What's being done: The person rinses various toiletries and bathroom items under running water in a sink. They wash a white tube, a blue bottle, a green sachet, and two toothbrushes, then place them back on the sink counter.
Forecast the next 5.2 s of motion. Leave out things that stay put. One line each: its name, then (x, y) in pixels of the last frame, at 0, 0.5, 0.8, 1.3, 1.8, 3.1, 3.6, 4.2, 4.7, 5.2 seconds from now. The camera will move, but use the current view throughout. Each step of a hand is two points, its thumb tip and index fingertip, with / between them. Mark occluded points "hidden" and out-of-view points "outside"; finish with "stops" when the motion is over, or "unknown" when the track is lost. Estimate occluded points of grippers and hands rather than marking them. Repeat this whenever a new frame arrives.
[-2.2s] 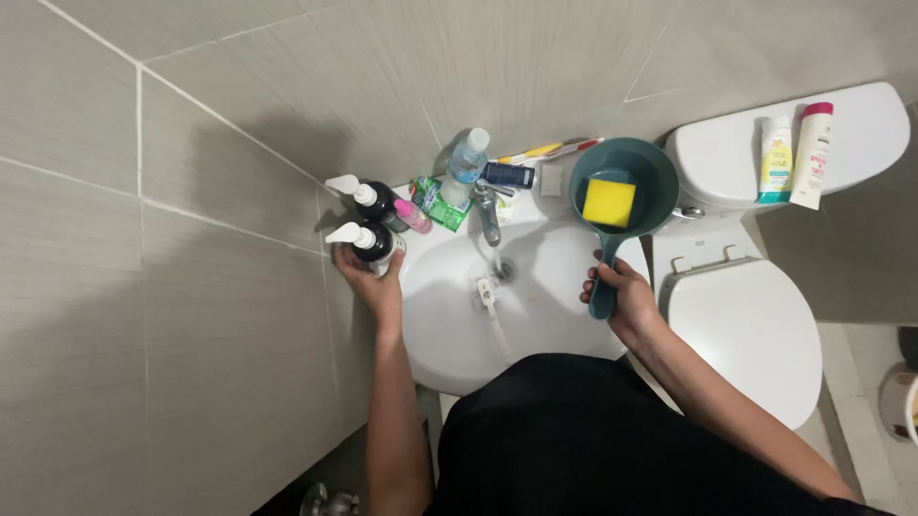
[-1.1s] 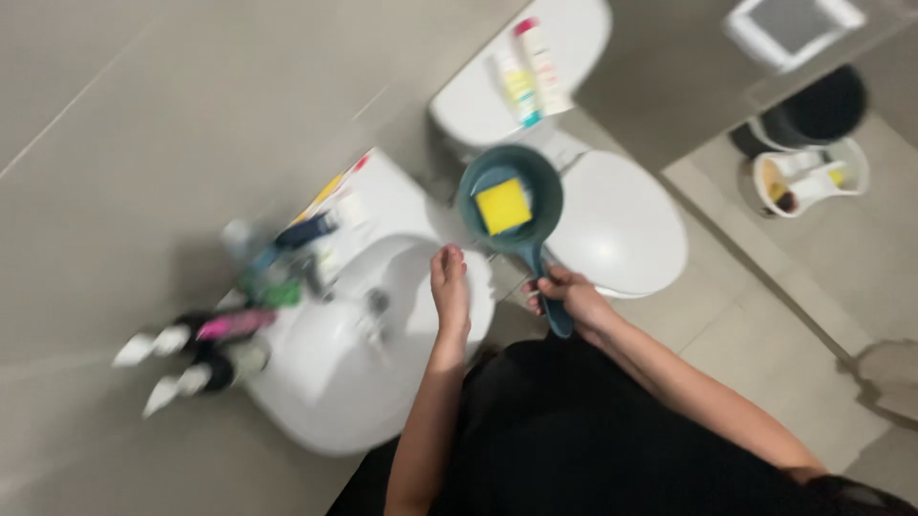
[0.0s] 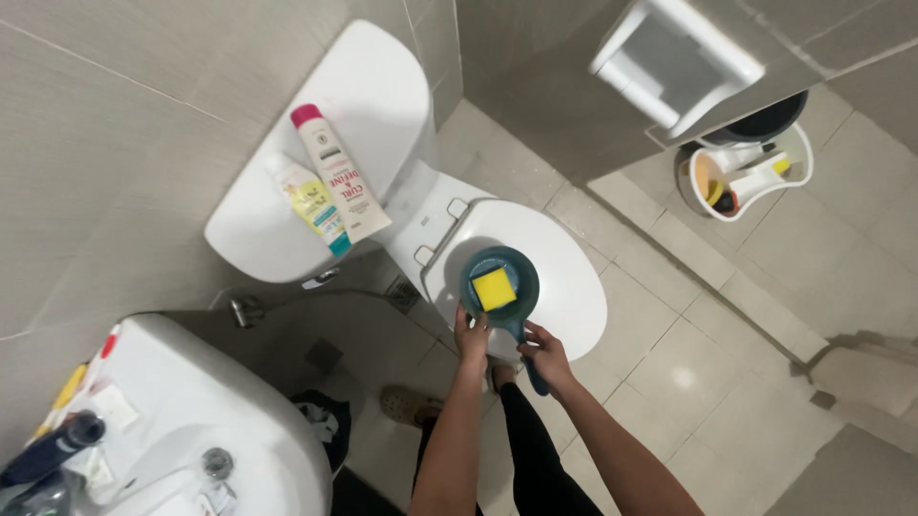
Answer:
white tube with pink cap: (339, 173) (339, 173) (339, 173) (339, 173) (345, 176) (168, 507) outside outside stops
left hand: (482, 310)/(461, 296) (484, 308)/(461, 305) (463, 329)/(449, 328) (339, 269)/(345, 261) (338, 243)/(341, 238) (128, 505)/(127, 494) outside/(135, 512) outside outside outside
right hand: (519, 347)/(524, 321) (526, 341)/(534, 318) (521, 309)/(531, 298) (384, 217)/(419, 194) (385, 207)/(394, 192) outside/(170, 486) outside/(151, 477) outside/(126, 512) outside/(125, 510) (138, 488)/(161, 466)

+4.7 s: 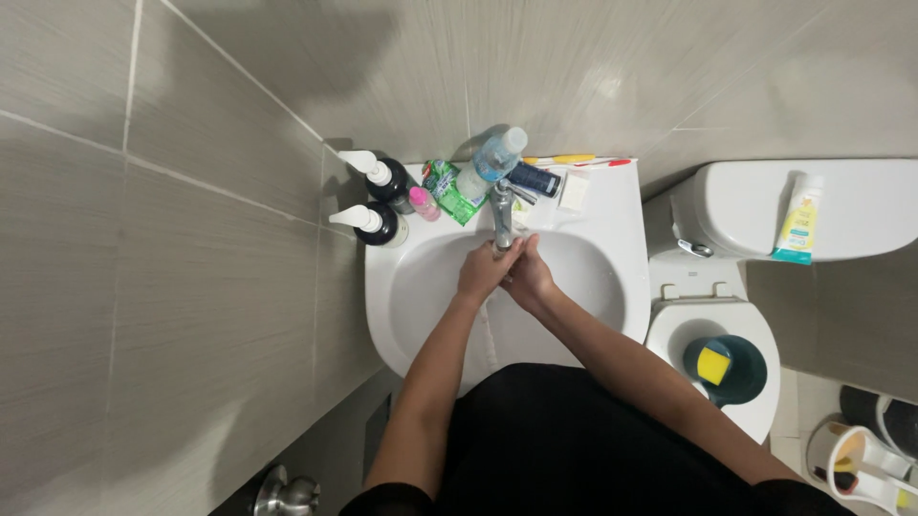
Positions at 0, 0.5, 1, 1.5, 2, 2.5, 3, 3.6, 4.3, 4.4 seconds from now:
white tube with pink cap: (494, 267) (497, 268) (493, 262) (509, 262) (531, 249) (487, 277) (520, 256) (534, 293) (484, 260) (465, 243)
left hand: (525, 239)/(502, 250) (512, 280)/(500, 267) (470, 250)/(483, 282) (485, 250)/(489, 267) (509, 243)/(509, 257) (504, 273)/(495, 279) (487, 265)/(486, 255) (503, 233)/(510, 237) (452, 270)/(453, 257) (432, 268)/(436, 260)
right hand: (535, 232)/(504, 239) (513, 235)/(508, 234) (476, 250)/(482, 252) (514, 242)/(516, 237) (544, 225)/(545, 221) (490, 247)/(496, 245) (555, 213)/(541, 219) (535, 311)/(534, 283) (496, 230)/(494, 216) (505, 184)/(514, 165)

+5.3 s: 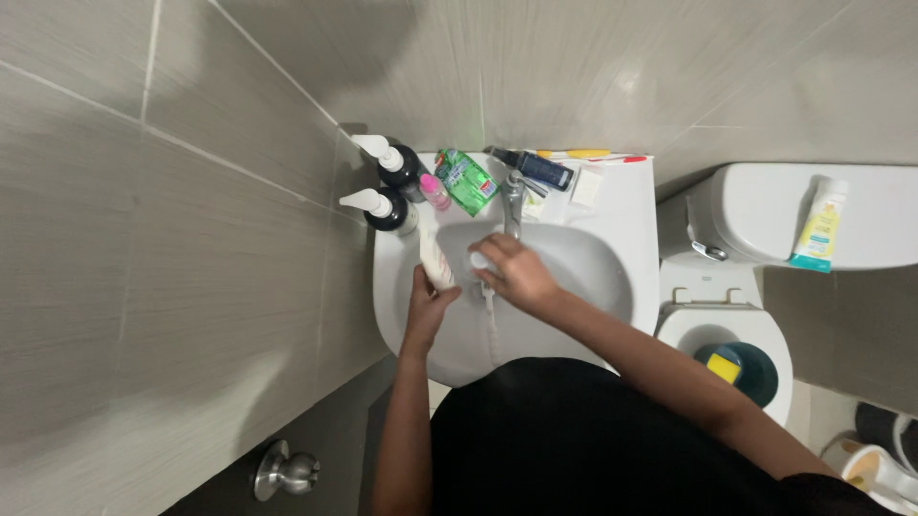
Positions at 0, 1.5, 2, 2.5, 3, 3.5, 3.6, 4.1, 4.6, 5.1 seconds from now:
white tube with pink cap: (435, 257) (480, 277) (460, 257) (471, 201) (466, 174) (458, 184) (455, 179) (446, 171) stops
clear bottle with light blue label: (485, 264) hidden hidden hidden hidden hidden hidden hidden hidden (463, 278)
green sachet: (466, 182) (464, 179) (607, 203) stops
dark blue spray bottle: (539, 169) (539, 169) (539, 169) (539, 169) (539, 169) (539, 169) (539, 169) (539, 169) (532, 164) (565, 177)
left hand: (463, 287)/(438, 263) (480, 290)/(472, 263) (483, 267)/(457, 248) (485, 222)/(461, 201) (475, 228)/(449, 200) (468, 207)/(443, 183) (470, 217)/(444, 194) (482, 237)/(463, 215) (511, 256)/(492, 234) (463, 272)/(447, 259)
right hand: (478, 270)/(472, 249) (469, 213)/(467, 160) (586, 228)/(634, 195) (493, 228)/(514, 172) (459, 185)/(465, 158) (460, 181)/(455, 162) (457, 177)/(461, 161) (453, 161)/(465, 112) (538, 173)/(541, 157) (569, 199)/(586, 164)

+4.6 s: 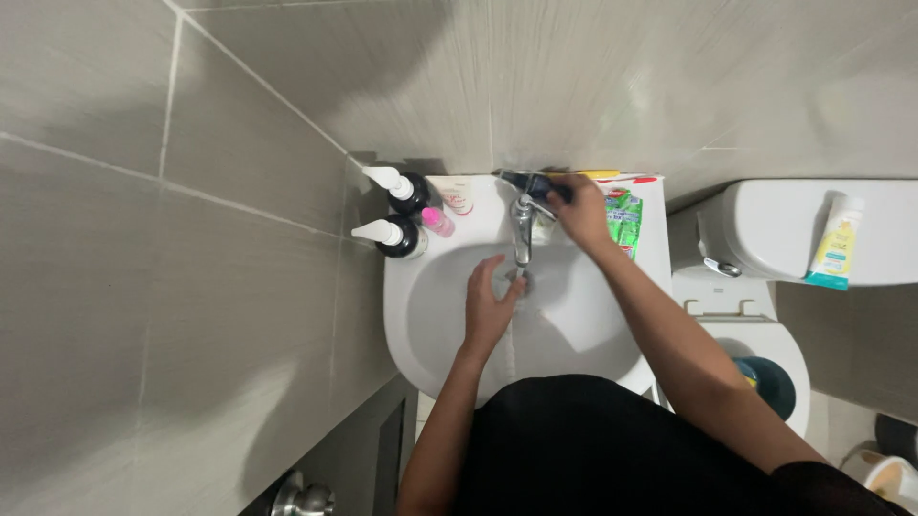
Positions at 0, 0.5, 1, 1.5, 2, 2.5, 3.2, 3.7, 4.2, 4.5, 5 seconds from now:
dark blue spray bottle: (542, 186) (576, 200) (553, 314) (522, 280) (543, 300) (525, 281) (502, 254) (512, 294) (548, 275) (542, 279) (539, 280)
left hand: (523, 279)/(503, 256) (475, 296)/(458, 282) (482, 302)/(443, 284) (527, 261)/(511, 259) (539, 250)/(543, 251) (499, 243)/(516, 248) (493, 250)/(501, 249) (505, 282)/(512, 291) (533, 259)/(523, 253) (514, 248)/(520, 247) (512, 252)/(527, 256)
right hand: (548, 194)/(550, 178) (580, 222)/(597, 187) (546, 298)/(545, 304) (526, 248)/(524, 259) (529, 282)/(539, 277) (531, 262)/(530, 287) (502, 272)/(505, 271) (516, 279)/(513, 258) (555, 287)/(561, 267) (549, 282)/(546, 262) (553, 296)/(550, 267)

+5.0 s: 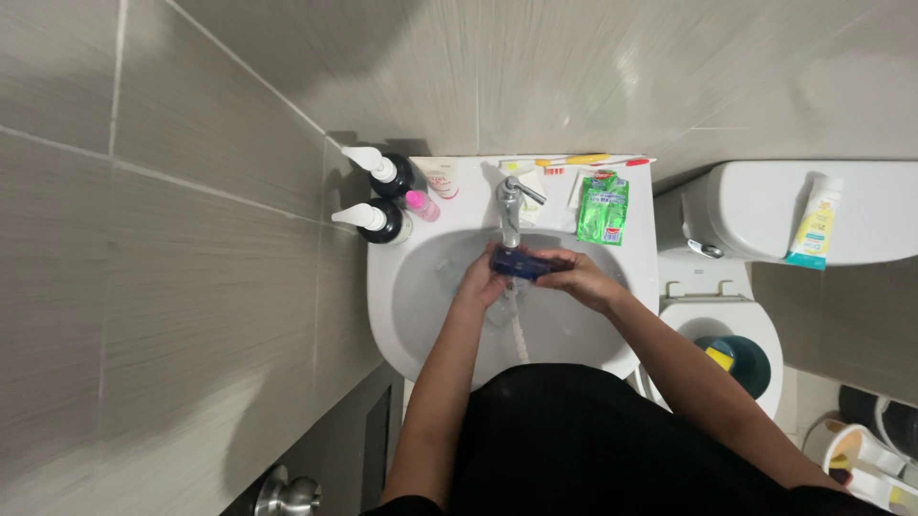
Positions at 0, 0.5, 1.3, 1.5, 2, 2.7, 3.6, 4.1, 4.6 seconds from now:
dark blue spray bottle: (522, 265) (526, 275) (498, 269) (497, 269) (513, 271) (471, 180) stops
small white soap bar: (532, 181) (532, 181) (532, 181) (532, 181) (532, 181) hidden (533, 191) (530, 224) (519, 259)
left hand: (495, 237)/(510, 241) (509, 244)/(515, 243) (458, 242)/(475, 250) (454, 240)/(468, 248) (510, 247)/(511, 259) (479, 242)/(484, 241) (505, 253)/(504, 244) (524, 236)/(517, 233) (506, 239)/(504, 233)
right hand: (537, 282)/(533, 252) (533, 271)/(527, 263) (498, 254)/(502, 271) (494, 254)/(502, 274) (504, 286)/(508, 263) (474, 192)/(478, 172) (530, 237)/(531, 194) (543, 231)/(543, 225) (530, 253)/(531, 236)

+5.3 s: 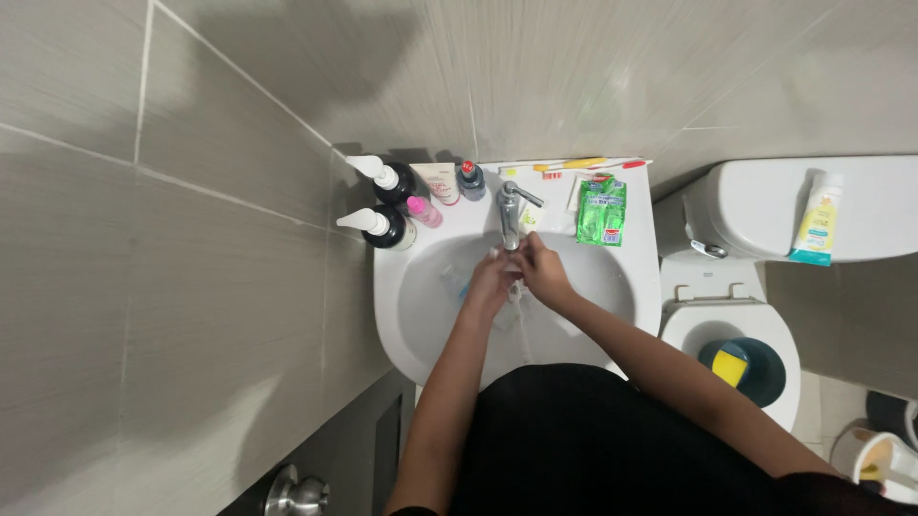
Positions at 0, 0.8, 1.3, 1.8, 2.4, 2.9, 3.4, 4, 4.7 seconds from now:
green sachet: (601, 211) (601, 211) (601, 211) (601, 211) (604, 205) (582, 235) (510, 266) (513, 267) (518, 260)
small white soap bar: (514, 267) (515, 276) (506, 280) (519, 273) (516, 271) (514, 270) (495, 284) (485, 290) (501, 285)
left hand: (508, 246)/(513, 240) (506, 249)/(510, 253) (505, 249)/(511, 252) (522, 244)/(522, 244) (501, 235)/(520, 259) (517, 249)/(520, 246) (505, 250)/(496, 252) (484, 256)/(486, 260) (485, 240)/(514, 247)
right hand: (513, 255)/(522, 251) (514, 281)/(509, 275) (530, 247)/(518, 243) (520, 248)/(517, 245) (586, 226)/(612, 193) (580, 257)/(604, 215) (519, 264)/(517, 246) (511, 273)/(519, 256) (494, 295)/(499, 263)

